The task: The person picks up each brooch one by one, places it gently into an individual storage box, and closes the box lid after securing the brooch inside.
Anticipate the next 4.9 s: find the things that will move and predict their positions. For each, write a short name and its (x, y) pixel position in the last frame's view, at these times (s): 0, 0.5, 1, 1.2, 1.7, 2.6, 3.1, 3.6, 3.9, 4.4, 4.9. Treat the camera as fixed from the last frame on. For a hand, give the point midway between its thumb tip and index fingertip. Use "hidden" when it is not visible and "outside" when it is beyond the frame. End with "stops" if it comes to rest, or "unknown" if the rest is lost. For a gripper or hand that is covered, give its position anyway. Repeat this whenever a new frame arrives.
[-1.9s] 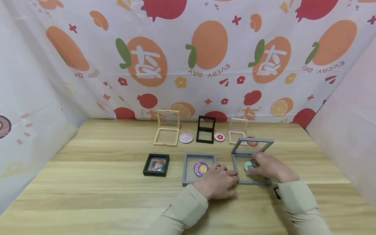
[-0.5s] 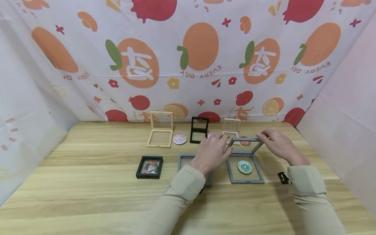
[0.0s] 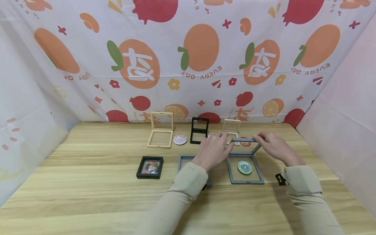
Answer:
left hand: (221, 141) (224, 139) (226, 144) (226, 145) (226, 147) (227, 157) (226, 161) (225, 163) (225, 163) (222, 169) (221, 172)
right hand: (245, 139) (244, 141) (243, 142) (243, 146) (243, 151) (243, 155) (243, 160) (242, 161) (242, 162) (242, 164) (241, 166)

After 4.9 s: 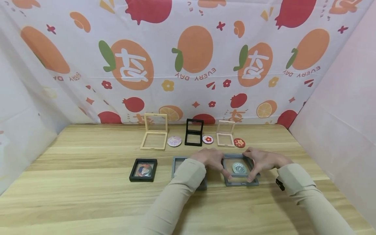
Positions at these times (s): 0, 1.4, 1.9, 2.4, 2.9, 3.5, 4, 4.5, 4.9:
left hand: (216, 174) (215, 179) (216, 179) (216, 180) (218, 180) (217, 180) (217, 180) (215, 165) (199, 159)
right hand: (235, 167) (234, 174) (235, 177) (236, 178) (237, 178) (237, 178) (237, 179) (230, 165) (220, 154)

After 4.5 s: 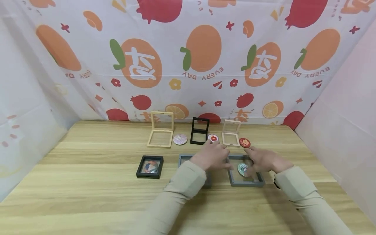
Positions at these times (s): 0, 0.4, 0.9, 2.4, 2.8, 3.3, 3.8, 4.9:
left hand: (221, 164) (205, 158) (189, 154) (161, 152) (151, 146) (145, 149) (141, 149) (141, 150)
right hand: (235, 164) (226, 153) (214, 149) (191, 146) (189, 147) (186, 142) (181, 140) (178, 138)

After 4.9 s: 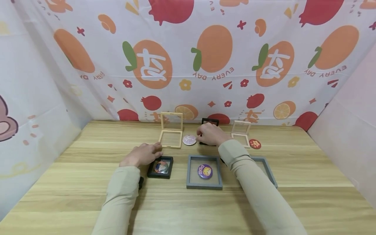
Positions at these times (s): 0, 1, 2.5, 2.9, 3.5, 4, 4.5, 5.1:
pale pink round brooch: (189, 140) (189, 140) (188, 140) (187, 140) (187, 139) (185, 138) (184, 138) (179, 139)
right hand: (187, 139) (180, 136) (180, 144) (178, 142) (179, 142) (176, 142) (175, 141) (170, 143)

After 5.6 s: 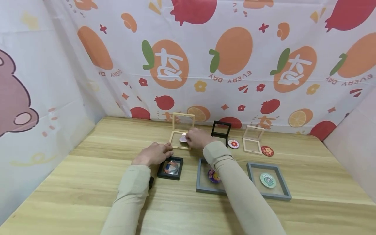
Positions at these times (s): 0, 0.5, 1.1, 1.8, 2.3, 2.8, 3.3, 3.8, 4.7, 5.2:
pale yellow hinged display box: (183, 131) (183, 131) (183, 131) (183, 131) (183, 131) (183, 131) (183, 131) (183, 132) (181, 138) (181, 140)
left hand: (163, 151) (163, 151) (163, 151) (162, 151) (160, 141) (156, 129) (161, 116) (167, 116) (167, 132) (166, 134)
right hand: (179, 142) (173, 141) (170, 142) (170, 143) (179, 127) (184, 123) (184, 119) (183, 119) (178, 136) (177, 133)

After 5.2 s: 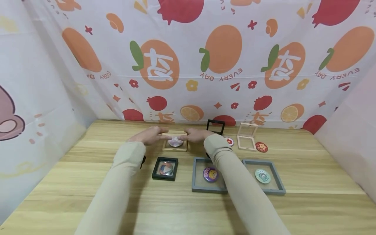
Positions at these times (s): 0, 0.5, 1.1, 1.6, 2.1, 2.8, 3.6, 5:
left hand: (160, 135) (161, 135) (161, 135) (163, 142) (162, 142) (162, 145) (160, 146) (159, 150)
right hand: (171, 134) (171, 141) (172, 141) (173, 144) (171, 143) (172, 142) (173, 145) (173, 146)

